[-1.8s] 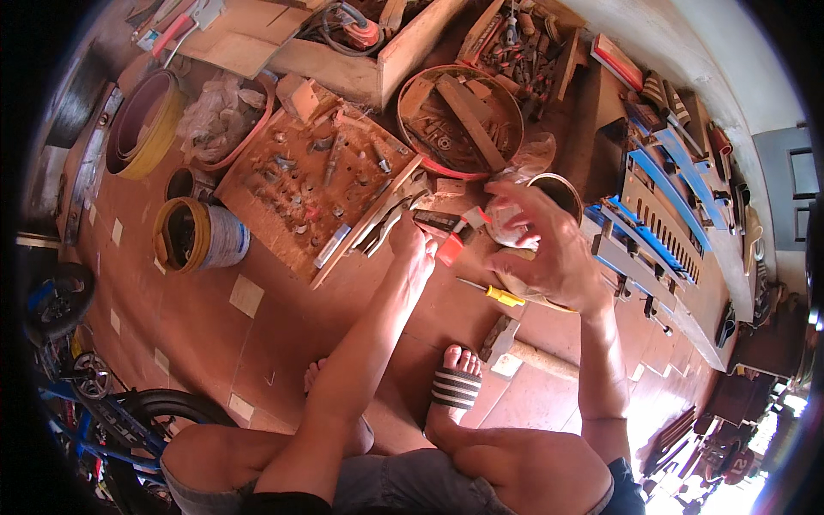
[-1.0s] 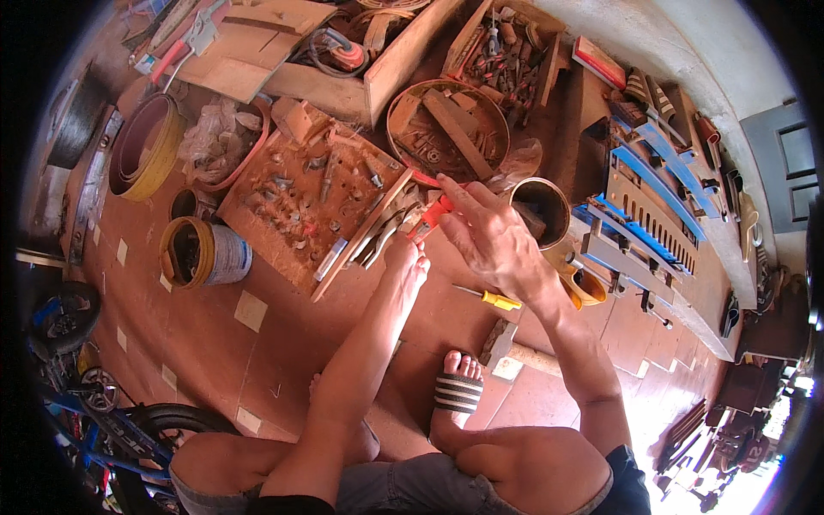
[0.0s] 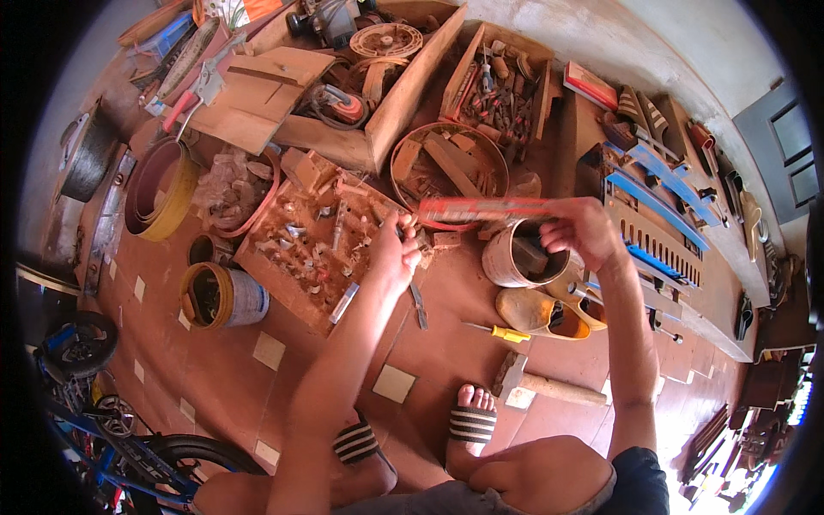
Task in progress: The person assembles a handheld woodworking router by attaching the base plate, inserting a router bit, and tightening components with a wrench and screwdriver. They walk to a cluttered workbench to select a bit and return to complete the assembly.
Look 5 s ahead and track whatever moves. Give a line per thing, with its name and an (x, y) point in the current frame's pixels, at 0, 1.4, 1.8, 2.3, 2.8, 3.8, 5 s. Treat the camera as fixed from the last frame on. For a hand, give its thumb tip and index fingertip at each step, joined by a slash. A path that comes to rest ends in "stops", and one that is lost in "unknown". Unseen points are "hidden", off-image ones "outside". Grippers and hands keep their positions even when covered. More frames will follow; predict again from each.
long red and black blade package: (487, 209) (465, 93) stops
dark router collet nut: (404, 228) (371, 265) (374, 273) hidden hidden hidden hidden
small metal collet sleeve: hidden (385, 264) (387, 273) (353, 261) (340, 268) (265, 218) (219, 197)
left hand: (397, 215)/(407, 221) (368, 246)/(368, 261) (372, 261)/(363, 264) (348, 258)/(343, 257) (338, 258)/(335, 257) (264, 219)/(263, 218) (211, 198)/(215, 193)
right hand: (554, 204)/(542, 212) (386, 273)/(389, 265) (381, 277)/(387, 265) (383, 246)/(387, 241) (532, 246)/(535, 247) (532, 233)/(543, 223) (511, 308)/(515, 312)

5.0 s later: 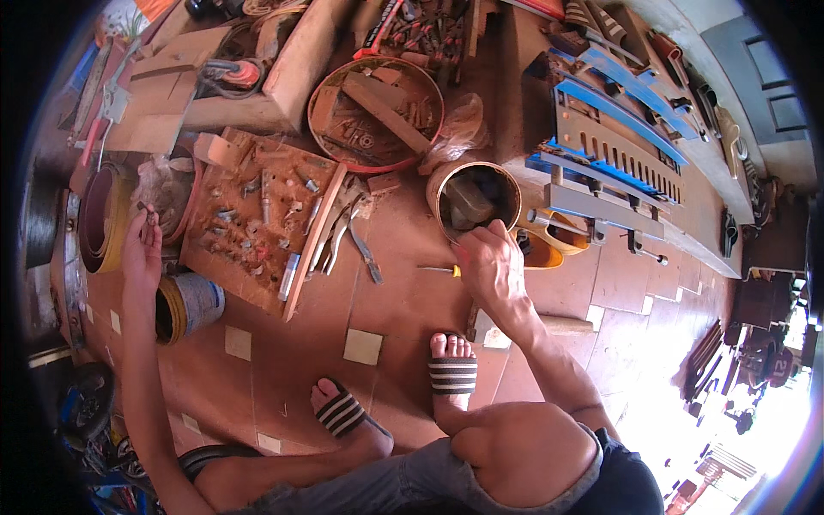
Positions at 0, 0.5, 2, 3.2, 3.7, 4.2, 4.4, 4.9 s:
white round can: (474, 201) (468, 182) stops
dark router collet nut: hidden hidden hidden (261, 200) (264, 197) (267, 195) (275, 198) (297, 206)
small metal collet sleeve: (146, 210) (151, 213) (192, 212) (287, 173) (300, 173) (338, 136) (353, 123) (374, 113)
clear plastic bit case: hidden hidden hidden (294, 233) (301, 226) (308, 213) (317, 221) (336, 200)
left hand: (138, 214)/(141, 208) (144, 215)/(147, 210) (180, 206)/(179, 208) (285, 179)/(281, 186) (292, 181)/(297, 181) (282, 170)/(284, 183) (295, 171)/(302, 181) (329, 197)/(326, 193)
right hand: (461, 248)/(466, 252) (478, 188)/(482, 179) (477, 183)/(480, 186) (304, 176)/(309, 196) (301, 190)/(294, 194) (320, 154)/(316, 171) (339, 134)/(346, 149) (358, 122)/(360, 137)

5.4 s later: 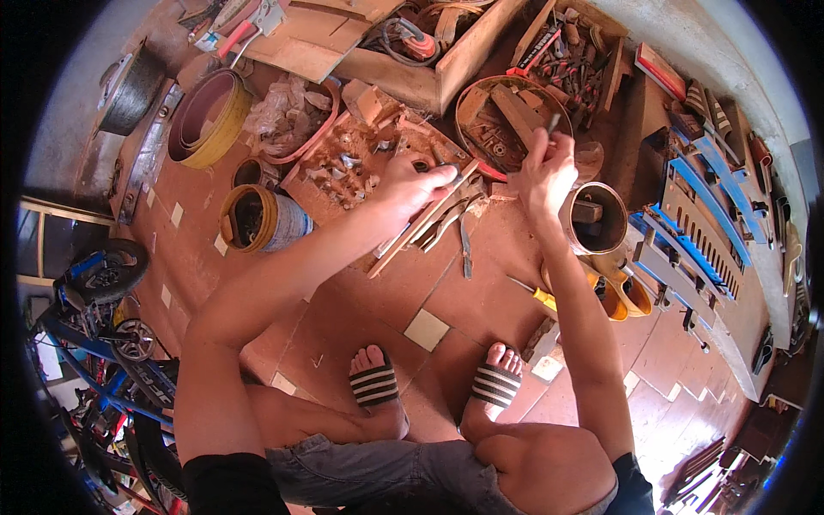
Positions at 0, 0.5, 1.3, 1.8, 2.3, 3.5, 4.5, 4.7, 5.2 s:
dark router collet nut: (421, 166) (403, 159) (396, 162) (399, 170) (389, 173) (388, 179) hidden hidden (393, 178)
small metal collet sleeve: (554, 124) (477, 180) (463, 174) (463, 181) (452, 192) hidden hidden hidden hidden
clear plastic bit case: (505, 191) (498, 202) (483, 228) (483, 228) (483, 228) (483, 228) (478, 183) (470, 183) (472, 190)
dark router bit: hidden (443, 165) (439, 171) (442, 177) (432, 190) (428, 192) (418, 187) (421, 188) (432, 189)
left hand: (455, 169)/(449, 171) (425, 156)/(433, 156) (423, 165)/(413, 166) (425, 173)/(428, 172) (424, 185)/(405, 184) (415, 179)/(411, 184) (407, 171)/(417, 178) (410, 171)/(418, 179) (420, 176)/(428, 180)
right hand: (536, 132)/(545, 141) (483, 187)/(491, 179) (460, 186)/(465, 174) (461, 193)/(464, 178) (464, 204)/(476, 201) (484, 199)/(490, 192) (476, 185)/(485, 168) (478, 169)/(479, 184) (477, 165)/(478, 190)

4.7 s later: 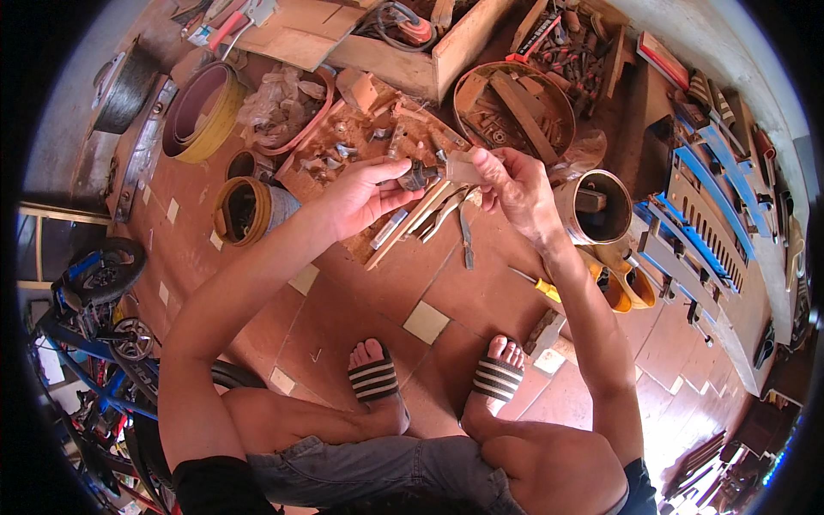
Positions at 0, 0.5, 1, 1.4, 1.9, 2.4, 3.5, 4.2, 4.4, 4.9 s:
dark router collet nut: hidden (386, 166) hidden hidden hidden hidden (323, 197) (308, 190) (304, 191) (299, 195)
clear plastic bit case: (466, 169) (468, 176) (464, 168) (464, 173) (461, 179) (467, 172) (414, 126) stops
dark router bit: (416, 176) (427, 177) (428, 176) (426, 180) (428, 188) (393, 208) hidden hidden hidden hidden
left hand: (403, 159)/(412, 167) (415, 163)/(422, 168) (418, 161)/(429, 165) (417, 162)/(427, 168) (421, 167)/(434, 175) (386, 198)/(387, 205) (332, 181)/(330, 193) (314, 174)/(322, 183) (308, 173)/(318, 179) (304, 177)/(312, 180)
right hand: (474, 155)/(476, 171) (474, 151)/(475, 177) (460, 176)/(467, 181) (458, 182)/(466, 184) (455, 193)/(461, 188) (478, 168)/(470, 179) (421, 117)/(418, 115) (446, 136)/(440, 121) (459, 145)/(457, 132) (475, 131)/(472, 128)

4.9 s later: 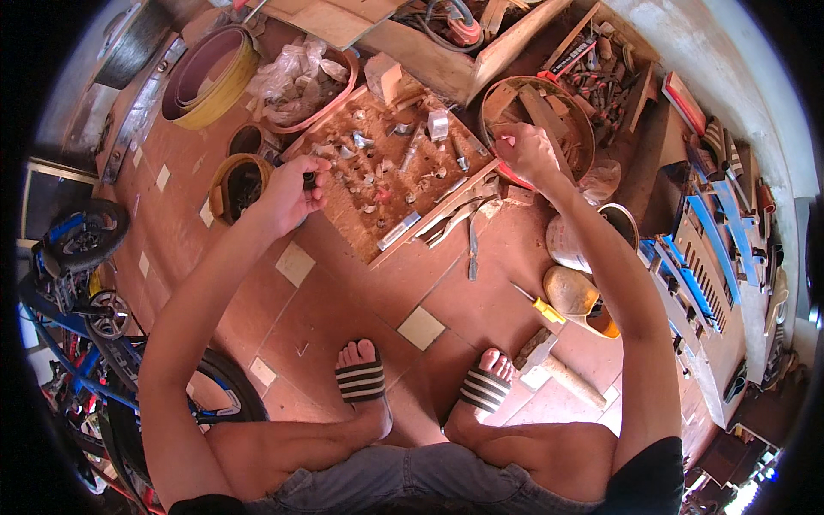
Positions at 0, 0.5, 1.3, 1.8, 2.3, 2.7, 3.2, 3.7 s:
dark router collet nut: (309, 180) (308, 182) (366, 162) (425, 149) outside hidden hidden hidden
left hand: (317, 162)/(325, 166) (316, 164)/(325, 167) (362, 130)/(375, 156) (430, 128)/(437, 149) (588, 469)/outside unknown
right hand: (500, 141)/(497, 138) (492, 146)/(494, 142) (407, 180)/(408, 176) (449, 158)/(447, 155) unknown

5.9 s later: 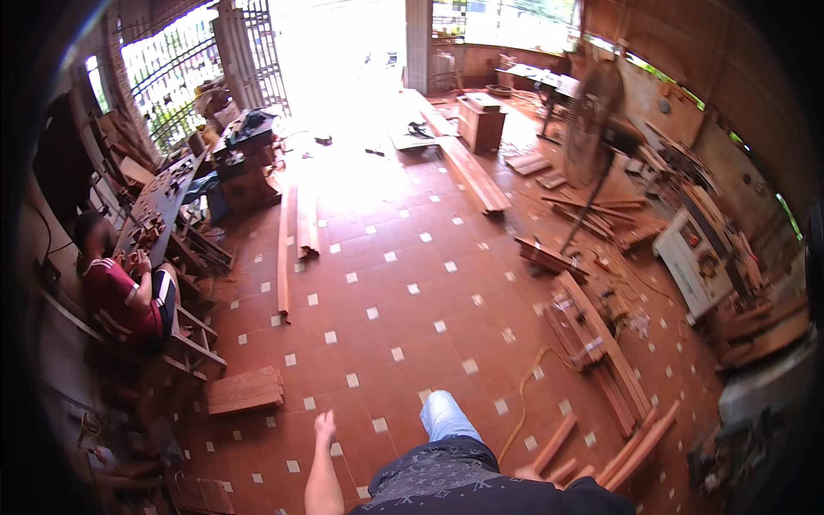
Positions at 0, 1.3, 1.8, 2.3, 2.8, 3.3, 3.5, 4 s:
dark router bit: hidden hidden (356, 88) (389, 80) (421, 100) (418, 115) (422, 124) (428, 132)
blue and silver handheld router: (417, 129) (417, 129) (417, 129) (417, 129) (417, 129) (417, 129) (417, 129) (435, 131)
left hand: (334, 410)/(337, 420) (348, 108)/(349, 111) (357, 85)/(358, 89) (388, 76)/(389, 80) (420, 84)/(420, 88) (434, 107)/(438, 109) (436, 120)/(443, 124) (434, 126)/(441, 130)
right hand: (516, 472)/(518, 474) (351, 107)/(349, 113) (359, 87)/(357, 90) (390, 81)/(389, 83) (420, 99)/(419, 101) (418, 113)/(417, 115) (421, 123)/(420, 124) (425, 132)/(427, 134)

